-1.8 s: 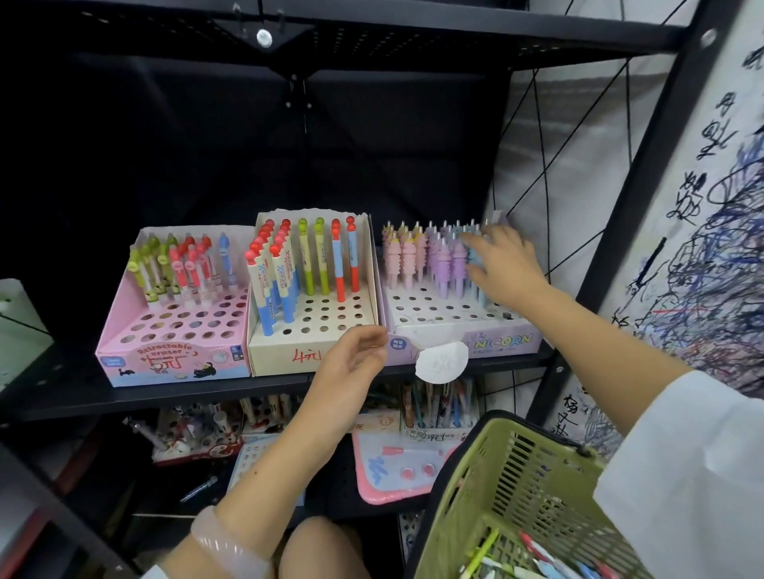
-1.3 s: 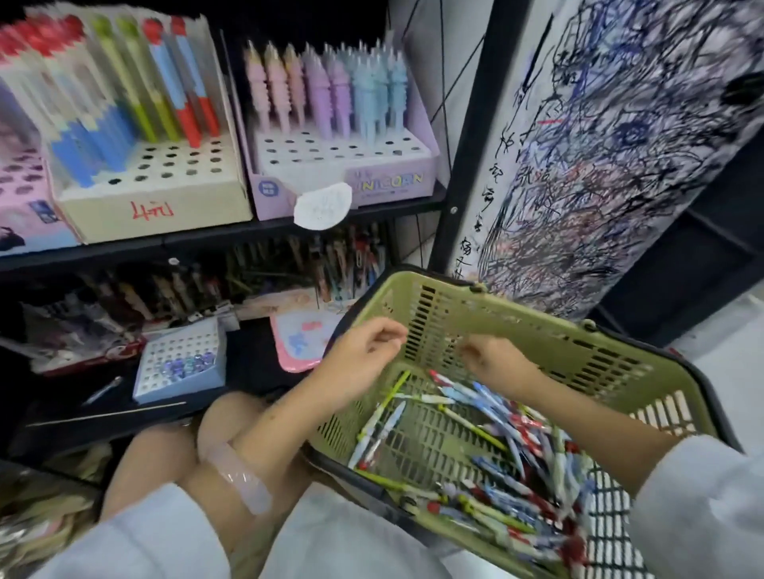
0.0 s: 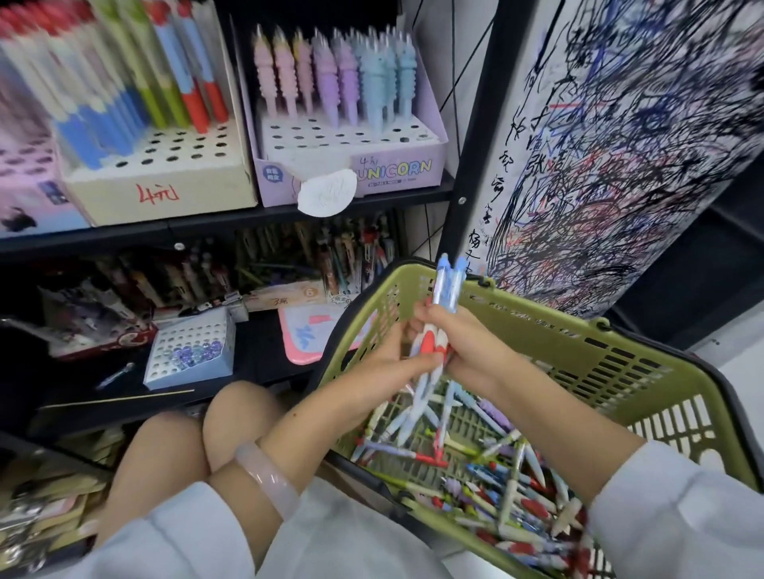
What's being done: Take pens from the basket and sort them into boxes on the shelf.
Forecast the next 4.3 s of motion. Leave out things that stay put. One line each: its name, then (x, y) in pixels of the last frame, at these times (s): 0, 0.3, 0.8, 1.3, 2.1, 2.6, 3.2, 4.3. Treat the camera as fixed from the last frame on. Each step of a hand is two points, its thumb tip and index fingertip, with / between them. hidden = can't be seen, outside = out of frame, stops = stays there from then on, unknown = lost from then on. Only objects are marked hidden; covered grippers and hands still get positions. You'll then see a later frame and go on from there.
blue and white pen with red grip: (449, 310) (407, 277) (315, 203) (169, 174) outside (16, 54) (41, 71) (41, 71)
blue and white pen with red grip: (434, 310) (385, 275) (279, 208) (92, 165) outside outside outside (174, 29)
light blue unicorn pen: hidden (404, 262) (302, 186) (139, 165) outside outside outside (390, 8)
pink and white pen: (412, 418) (346, 395) (250, 354) (127, 313) outside outside outside (211, 147)
pink and white pen: hidden (380, 258) (259, 204) (103, 135) outside outside outside outside
left hand: (446, 347)/(428, 308) (401, 329)/(402, 279) (312, 250)/(298, 257) (133, 185)/(161, 195) outside outside outside (206, 83)/(219, 71)
right hand: (409, 315)/(415, 317) (352, 280)/(356, 284) (263, 171)/(265, 168) (125, 96)/(125, 91) outside outside outside outside

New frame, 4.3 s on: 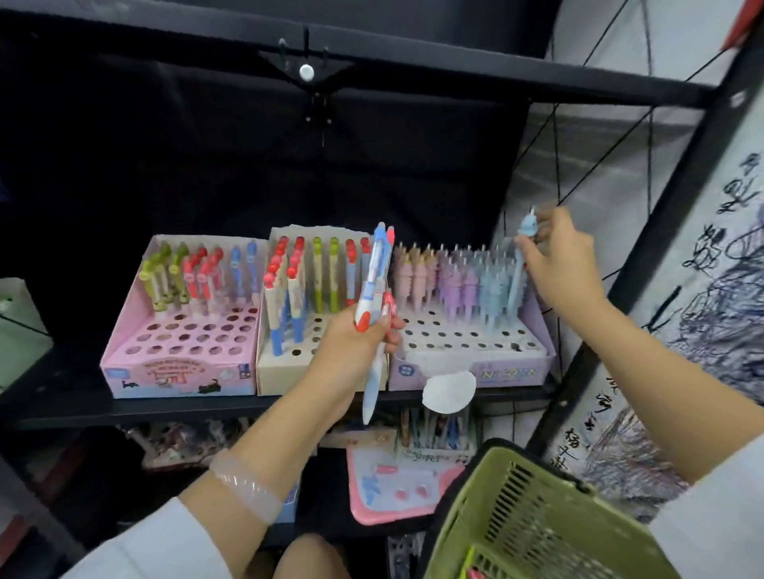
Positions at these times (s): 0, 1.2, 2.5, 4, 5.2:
blue and white pen with red grip: (372, 279) (346, 279) (80, 309) (154, 314) (336, 241)
light blue unicorn pen: (521, 263) (519, 293) stops
pink and white pen: (377, 361) (370, 353) (167, 291) hidden (201, 297)
pink and white pen: (387, 260) (369, 272) (140, 297) (183, 292) (183, 292)
left hand: (384, 314)/(396, 308) (373, 308)/(387, 313) (120, 330)/(133, 332) (150, 308)/(174, 339) (304, 325)/(320, 312)
right hand: (516, 232)/(532, 218) (381, 295)/(378, 302) (142, 236)/(167, 246) (158, 248)/(130, 241) (361, 190)/(367, 193)

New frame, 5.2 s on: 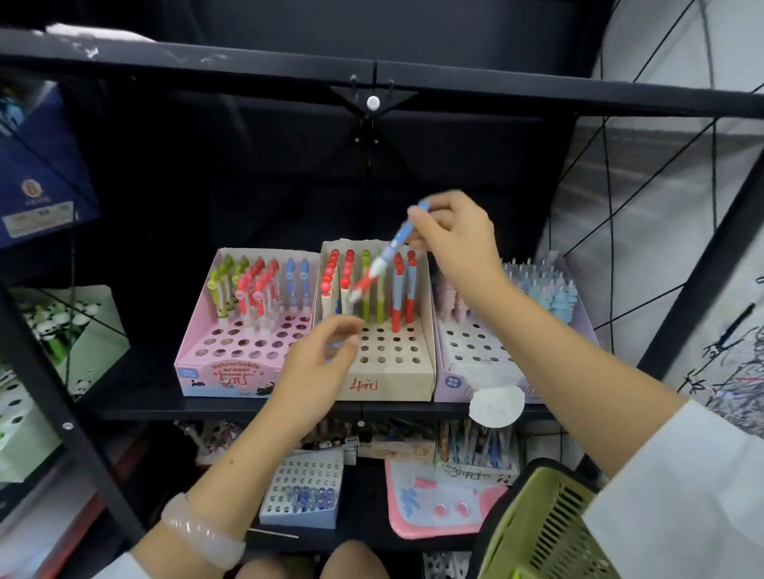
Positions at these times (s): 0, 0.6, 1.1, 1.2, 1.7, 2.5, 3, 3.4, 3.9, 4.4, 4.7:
blue and white pen with red grip: (387, 255) (283, 283) (287, 291) stops
left hand: (356, 334)/(372, 322) (247, 337)/(249, 313) (245, 337)/(249, 314) (242, 336)/(248, 315) (421, 451)/(437, 448) outside outside outside (522, 577)/outside stops
right hand: (412, 207)/(417, 210) (276, 256)/(283, 245) (282, 263)/(276, 248) (289, 248)/(281, 244) (441, 414)/(428, 415) outside outside outside outside outside outside

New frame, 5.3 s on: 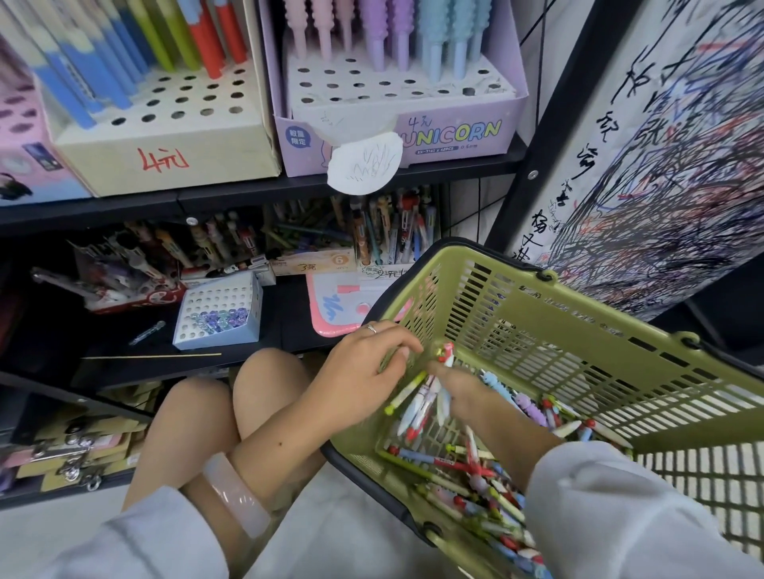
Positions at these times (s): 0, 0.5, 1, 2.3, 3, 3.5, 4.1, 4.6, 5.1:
pink and white pen: (443, 382) (445, 283) (252, 188) outside outside stops
green and white retractable pen: (430, 388) (427, 292) (163, 178) outside outside outside outside stops
lime green ball-top pen: (406, 393) (402, 331) (218, 276) outside outside outside outside outside outside
red and pale blue pen: (421, 408) (424, 366) (227, 327) outside outside outside outside outside outside
red and pale blue pen: (414, 404) (444, 319) (242, 255) outside outside outside outside outside outside
left hand: (404, 346)/(421, 347) (446, 313)/(449, 297) (286, 265)/(279, 283) outside outside outside outside outside outside
right hand: (418, 362)/(427, 371) (403, 290)/(400, 302) (182, 156)/(199, 195) outside outside outside outside outside outside

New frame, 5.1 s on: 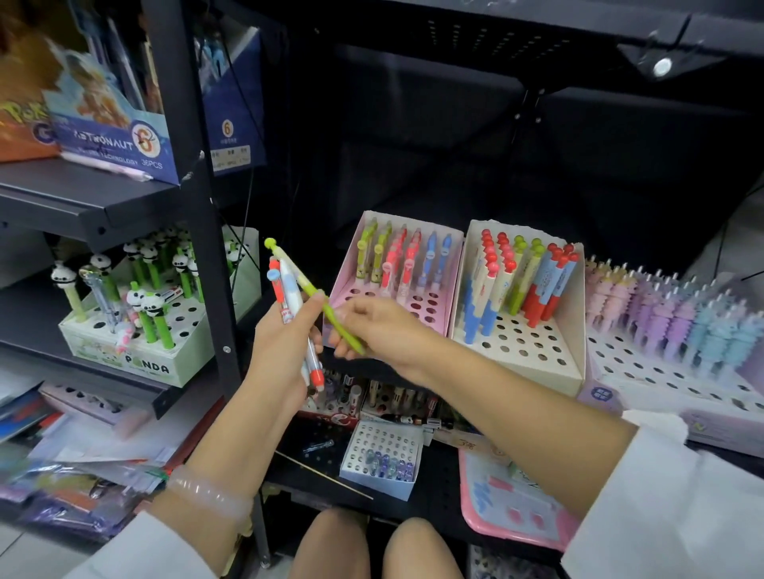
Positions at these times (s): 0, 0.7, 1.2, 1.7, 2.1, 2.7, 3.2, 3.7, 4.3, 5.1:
lime green ball-top pen: (313, 295) (368, 317) (547, 264) (510, 286) (511, 280) stops
red and pale blue pen: (302, 325) (343, 343) (443, 346) (442, 346) (432, 339) (434, 294) (389, 267) (407, 275) (404, 278) (399, 282)
red and pale blue pen: (286, 313) (335, 317) (431, 337) (430, 340) (418, 340) (377, 340) (331, 333) (321, 335) (354, 316) (384, 286)
left hand: (322, 292)/(323, 304) (369, 310)/(369, 332) (443, 314)/(458, 328) (446, 321)/(457, 329) (429, 310)/(445, 310) (395, 315)/(398, 324) (348, 306)/(358, 315) (318, 312)/(332, 316) (342, 309)/(356, 306) (361, 325)/(373, 305)
right hand: (335, 313)/(327, 329) (373, 270)/(372, 276) (566, 237)/(577, 242) (516, 277)/(520, 291) (466, 291)/(462, 296) (432, 278)/(435, 280) (407, 227)/(401, 237) (406, 250)/(416, 256) (367, 260)/(365, 255) (384, 280)/(399, 294)

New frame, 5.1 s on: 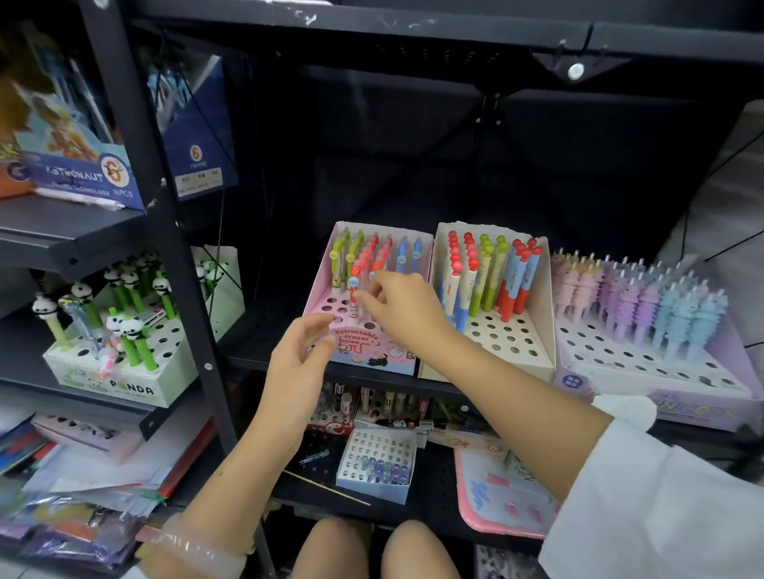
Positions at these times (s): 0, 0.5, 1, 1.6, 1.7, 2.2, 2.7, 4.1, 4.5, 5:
light blue unicorn pen: hidden outside outside outside outside (654, 570) (630, 438) (722, 331) (719, 323) (719, 323)
white pen with pink end: hidden outside outside outside outside (667, 549) (631, 470) (651, 421) (664, 447) outside
left hand: (332, 332)/(342, 312) (539, 480)/(571, 475) outside outside outside (618, 493)/(617, 490) (589, 408)/(591, 412) (597, 402)/(607, 391) (601, 424)/(618, 424) (646, 572)/outside
right hand: (354, 287)/(370, 299) (567, 460)/(574, 477) outside outside outside (626, 552)/(623, 489) (625, 379)/(625, 380) (732, 326)/(740, 325) (708, 360)/(695, 336) outside

